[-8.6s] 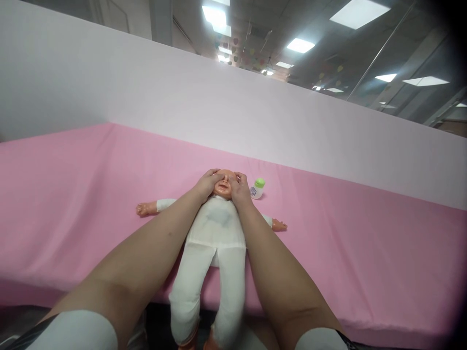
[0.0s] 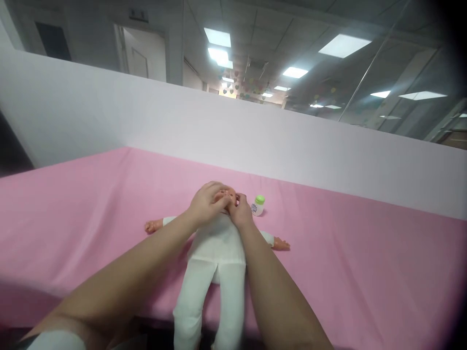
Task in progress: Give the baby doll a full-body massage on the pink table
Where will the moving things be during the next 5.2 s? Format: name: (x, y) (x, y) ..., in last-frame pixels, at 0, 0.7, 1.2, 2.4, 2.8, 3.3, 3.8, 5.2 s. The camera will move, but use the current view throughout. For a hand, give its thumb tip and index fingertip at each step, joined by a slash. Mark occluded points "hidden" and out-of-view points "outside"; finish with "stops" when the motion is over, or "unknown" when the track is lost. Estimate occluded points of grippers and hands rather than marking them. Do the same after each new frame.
left hand: (232, 198)/(235, 191) (221, 203)/(219, 197) unknown

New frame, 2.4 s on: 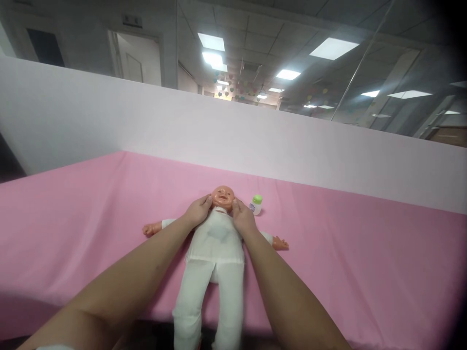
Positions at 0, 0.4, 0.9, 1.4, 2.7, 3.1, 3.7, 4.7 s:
left hand: (214, 196)/(218, 197) (220, 204)/(219, 198) (218, 200)/(218, 197) unknown
right hand: (235, 199)/(233, 197) (223, 206)/(230, 198) (229, 202)/(231, 198) (226, 204)/(231, 199) (224, 205)/(232, 207) (235, 199)/(231, 206) (223, 206)/(236, 195) (236, 200)/(235, 194)

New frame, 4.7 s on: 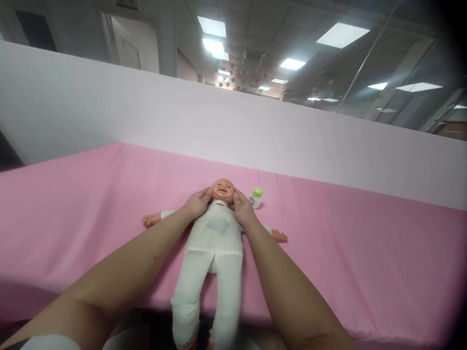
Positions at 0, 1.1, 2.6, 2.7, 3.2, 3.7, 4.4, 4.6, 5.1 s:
left hand: (214, 188)/(218, 191) (217, 192)/(218, 190) (253, 176)/(255, 186) (253, 177)/(255, 186) (226, 182)/(235, 187) (196, 177)/(216, 180) (192, 179)/(219, 185) (179, 177)/(204, 179) (191, 179)/(218, 181)
right hand: (235, 193)/(235, 187) (230, 195)/(230, 190) (259, 197)/(258, 187) (257, 197)/(257, 187) (254, 196)/(257, 186) (189, 225)/(194, 190) (192, 224)/(200, 194) (190, 232)/(193, 200) (185, 237)/(194, 195)

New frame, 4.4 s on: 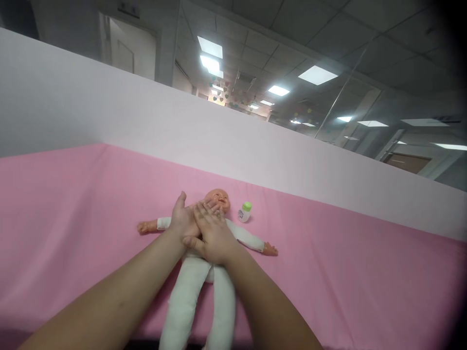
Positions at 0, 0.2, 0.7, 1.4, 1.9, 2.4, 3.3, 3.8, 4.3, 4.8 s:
left hand: (186, 191)/(212, 198) (172, 188)/(197, 192) (185, 191)/(212, 194) (176, 189)/(201, 192) (192, 193)/(216, 197) (177, 189)/(198, 192) (171, 188)/(196, 190) (187, 193)/(212, 195) (171, 190)/(194, 190) (186, 192)/(207, 194)
right hand: (184, 240)/(193, 207) (181, 249)/(186, 213) (176, 254)/(188, 209) (173, 265)/(179, 220) (183, 241)/(194, 207) (173, 267)/(180, 218) (183, 247)/(183, 217) (177, 255)/(187, 212) (179, 254)/(183, 217) (175, 259)/(185, 214)

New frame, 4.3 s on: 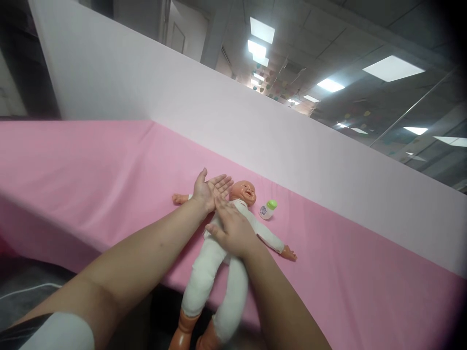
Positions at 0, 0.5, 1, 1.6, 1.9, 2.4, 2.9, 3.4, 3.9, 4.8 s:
left hand: (206, 168)/(225, 174) (220, 174)/(238, 180) (216, 173)/(229, 178) (231, 191)/(230, 197) (233, 196)/(232, 202) (231, 203)/(233, 204) (235, 207)/(237, 206) (252, 261)/(268, 244) (234, 207)/(230, 210) (237, 211)/(240, 208)
right hand: (207, 226)/(215, 196) (204, 229)/(217, 193) (209, 222)/(217, 195) (222, 232)/(217, 219) (221, 244)/(219, 224) (217, 268)/(215, 231) (251, 220)/(248, 207) (256, 219)/(251, 221) (241, 226)/(241, 210) (249, 217)/(244, 209)

